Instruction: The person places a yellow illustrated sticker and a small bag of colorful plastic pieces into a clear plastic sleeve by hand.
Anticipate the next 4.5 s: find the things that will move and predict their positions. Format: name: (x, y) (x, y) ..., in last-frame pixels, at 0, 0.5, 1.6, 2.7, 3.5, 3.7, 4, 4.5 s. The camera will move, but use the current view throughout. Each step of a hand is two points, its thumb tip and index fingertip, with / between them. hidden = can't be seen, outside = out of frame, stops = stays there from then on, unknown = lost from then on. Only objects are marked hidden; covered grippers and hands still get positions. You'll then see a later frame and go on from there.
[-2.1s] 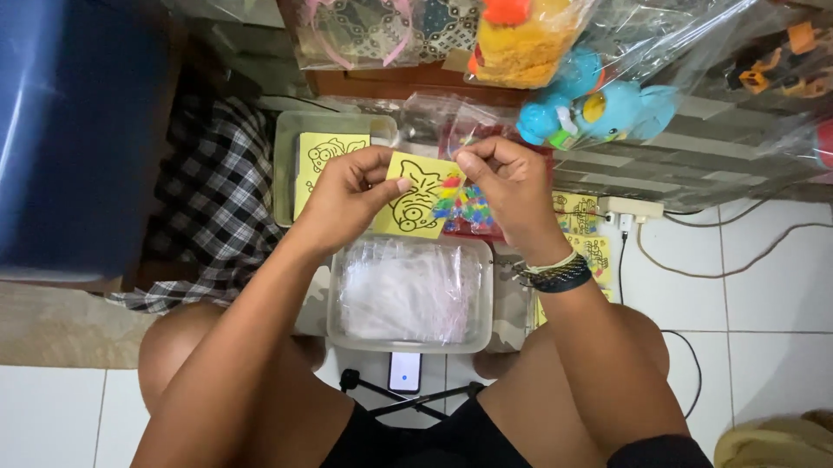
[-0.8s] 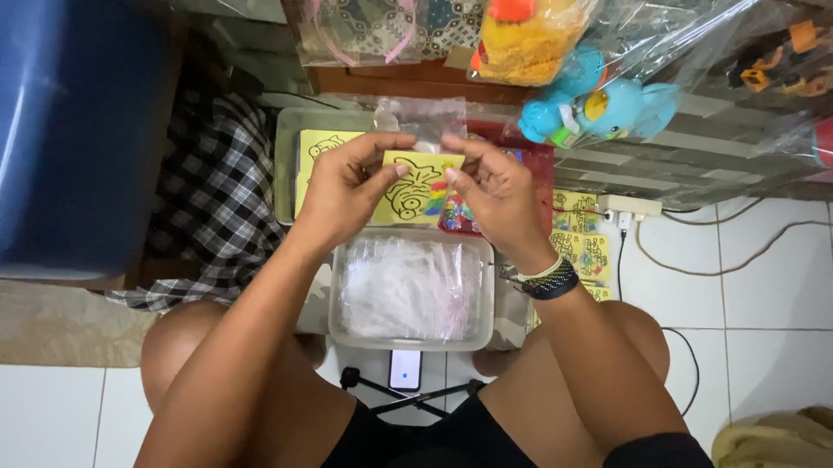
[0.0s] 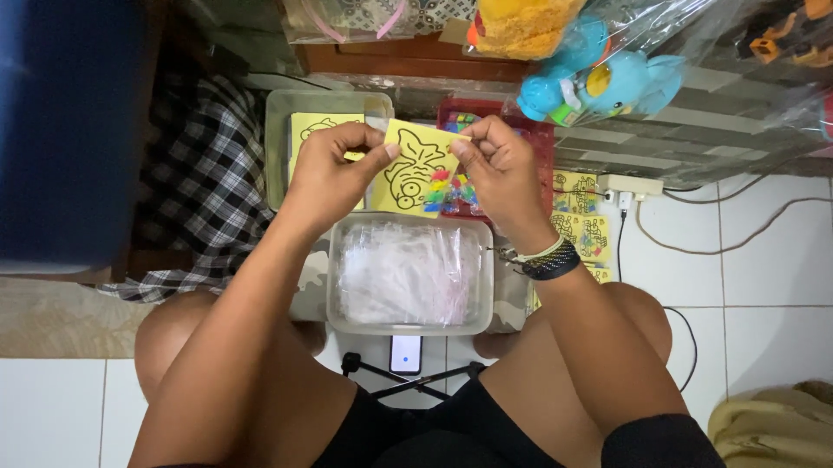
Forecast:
packaged yellow fish sticker: (420, 170) (433, 168) (702, 164) (587, 218) (595, 231) stops
clear plastic sleeve: hidden hidden hidden hidden (411, 256) (420, 233) (429, 201) (467, 142)
left hand: (391, 150)/(388, 153) (400, 159)/(396, 163) (382, 218)/(384, 216) (371, 277)/(390, 242) (382, 260)/(390, 254) (388, 242)/(394, 235) (385, 216)/(390, 208) (396, 259)/(406, 233)
right hand: (455, 145)/(456, 140) (455, 157)/(463, 144) (773, 169)/(793, 173) (603, 225)/(603, 218) (676, 247)/(669, 250) (720, 168)/(720, 164) (457, 180)/(458, 154) (505, 142)/(499, 135)

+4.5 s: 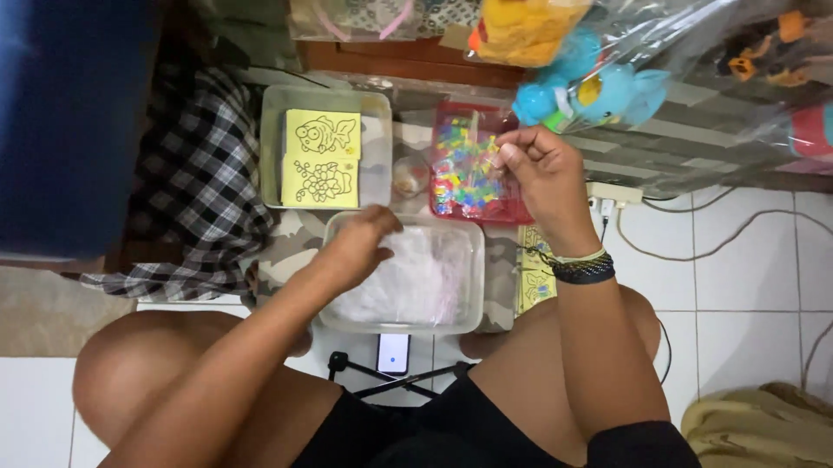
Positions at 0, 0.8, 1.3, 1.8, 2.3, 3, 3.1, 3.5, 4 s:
clear plastic sleeve: (466, 146) (440, 192) (426, 168) (442, 167) (443, 169) (433, 175) (430, 174) (373, 98) (349, 68)
left hand: (387, 258)/(399, 233) (424, 214)/(431, 201) (425, 192)/(428, 192) (431, 195)/(439, 176) (417, 170)/(425, 163) (424, 185)/(428, 172) (426, 187)/(433, 176) (354, 128)/(361, 115) (332, 97)/(335, 84)
right hand: (504, 148)/(498, 140) (450, 179)/(447, 165) (456, 161)/(461, 133) (468, 152)/(471, 133) (467, 161)/(470, 143) (437, 184)/(440, 169) (442, 174)/(445, 164) (466, 169)/(461, 162) (356, 207)/(364, 164)

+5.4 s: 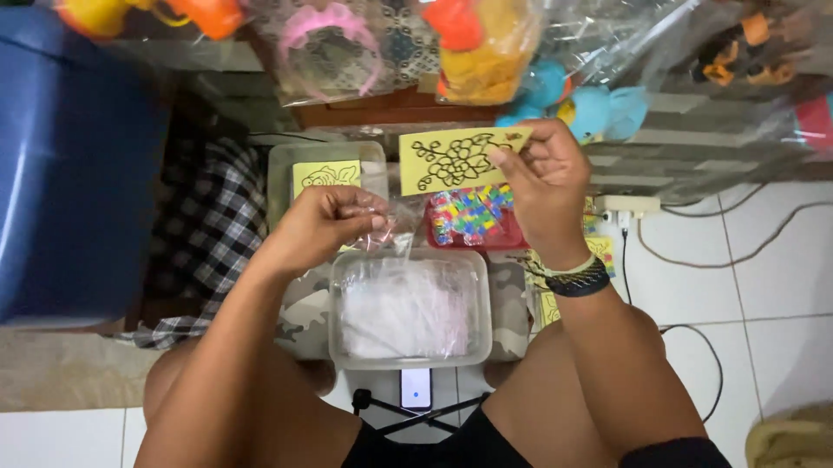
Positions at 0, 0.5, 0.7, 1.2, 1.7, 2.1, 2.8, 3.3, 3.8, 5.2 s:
clear plastic sleeve: (393, 227) (396, 230) (385, 235) (395, 226) (395, 204) (375, 211) (385, 198) (383, 197) (341, 188) (377, 200)
yellow flower sticker: (461, 160) (411, 174) (409, 180) (401, 187) (388, 209) (362, 224) (375, 215) (379, 209) (339, 204) (371, 216)
left hand: (377, 223)/(383, 208) (381, 235)/(388, 228) (376, 234)/(388, 222) (382, 229)/(386, 224) (381, 216)/(374, 226) (374, 202)/(370, 203) (374, 215)/(370, 212) (368, 210)/(374, 201) (332, 202)/(333, 186) (362, 226)/(364, 209)
right hand: (496, 146)/(508, 132) (453, 158)/(459, 137) (447, 160)/(451, 131) (434, 161)/(428, 132) (401, 187)/(401, 170) (392, 211)/(391, 186) (417, 182)/(431, 141) (420, 189)/(423, 180) (454, 227)/(465, 195) (497, 155)/(491, 142)

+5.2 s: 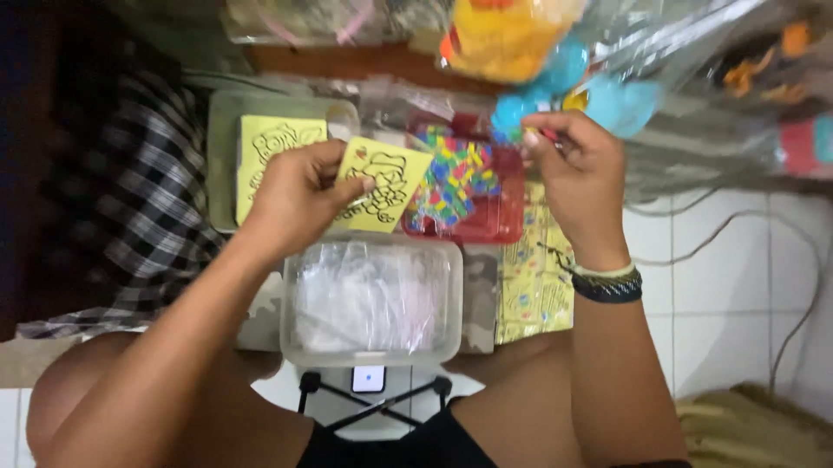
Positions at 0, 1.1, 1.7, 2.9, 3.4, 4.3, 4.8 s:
clear plastic sleeve: (384, 166) (404, 195) (399, 180) (367, 124) (414, 149) (330, 72) (322, 79)
yellow flower sticker: (380, 185) (399, 208) (390, 197) (360, 148) (408, 168) (328, 97) (321, 103)
small bag of colorful pieces: (536, 134) (426, 194) (409, 200) (373, 182) (419, 205) (352, 128) (347, 135)
left hand: (363, 194)/(367, 174) (383, 212)/(381, 212) (373, 196)/(383, 172) (346, 147)/(344, 115) (369, 189)/(383, 168) (305, 110)/(309, 90) (306, 111)/(309, 93)
right hand: (528, 138)/(525, 123) (431, 171)/(428, 166) (423, 185)/(424, 177) (405, 164)/(409, 132) (464, 130)/(452, 144) (389, 215)/(384, 202) (393, 215)/(387, 210)

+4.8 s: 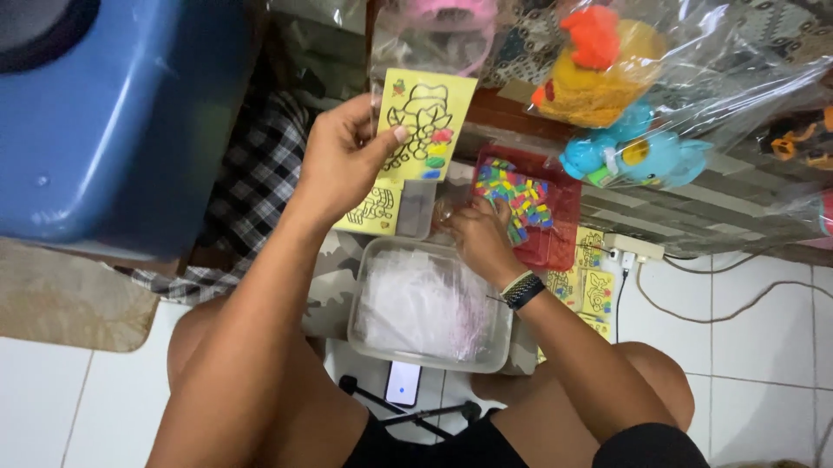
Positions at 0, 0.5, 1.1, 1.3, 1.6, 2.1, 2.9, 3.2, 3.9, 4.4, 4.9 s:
clear plastic sleeve: (423, 107) (431, 126) (426, 133) (443, 155) (459, 189) (461, 199) (460, 219) (467, 220) (457, 205) (458, 204) (471, 189)
yellow flower sticker: (419, 126) (428, 144) (423, 149) (439, 168) (456, 202) (454, 210) (456, 230) (463, 228) (453, 212) (455, 212) (467, 203)
small bag of colorful pieces: (437, 153) (444, 170) (431, 176) (444, 194) (468, 227) (460, 231) (456, 253) (460, 251) (457, 236) (457, 235) (482, 220)
thin wooden stick: hidden hidden (460, 208) (467, 204) (475, 209) (496, 197) (534, 175) (502, 184) hidden hidden hidden
left hand: (406, 132)/(411, 117) (428, 149)/(399, 167) (415, 157)/(412, 150) (420, 177)/(417, 171) (456, 201)/(457, 190) (447, 199)/(443, 203) (456, 225)/(456, 229) (459, 226)/(451, 232) (451, 205)/(453, 204) (463, 201)/(473, 176) (467, 167)/(479, 161)
right hand: (449, 232)/(444, 228) (450, 217)/(451, 217) (466, 197)/(467, 201) (483, 195)/(485, 192) (480, 198)/(478, 199) (509, 191)/(509, 201) (557, 154)/(558, 166) (505, 182)/(506, 186) (509, 184)/(506, 157) (496, 187)/(504, 184) (501, 183)/(499, 184)

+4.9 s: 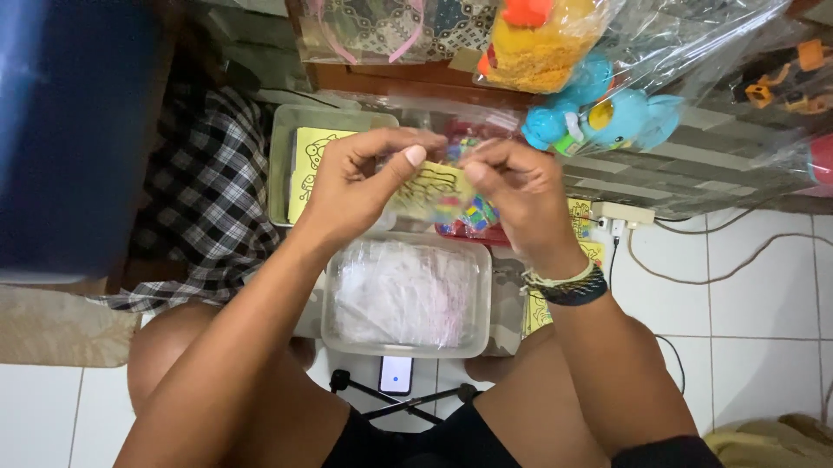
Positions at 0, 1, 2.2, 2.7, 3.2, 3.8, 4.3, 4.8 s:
clear plastic sleeve: (432, 175) (427, 167) (419, 163) (427, 185) (432, 175) (453, 152) (617, 141) (644, 316)
yellow flower sticker: (429, 191) (421, 183) (417, 179) (427, 185) (434, 175) (456, 152) (617, 141) (644, 316)
small bag of colorful pieces: (446, 208) (422, 199) (427, 200) (439, 207) (450, 202) (469, 179) (646, 158) (648, 335)
left hand: (424, 152)/(437, 144) (408, 147)/(412, 150) (410, 156)/(417, 130) (407, 159)/(405, 154) (398, 163)/(397, 161) (407, 198)/(410, 184) (376, 245)/(379, 228) (349, 266)/(357, 238)
right hand: (465, 166)/(464, 168) (463, 155)/(452, 169) (453, 170)/(464, 118) (459, 165)/(465, 164) (453, 170)/(465, 152) (479, 140)/(490, 136) (668, 150)/(670, 146) (658, 323)/(666, 320)

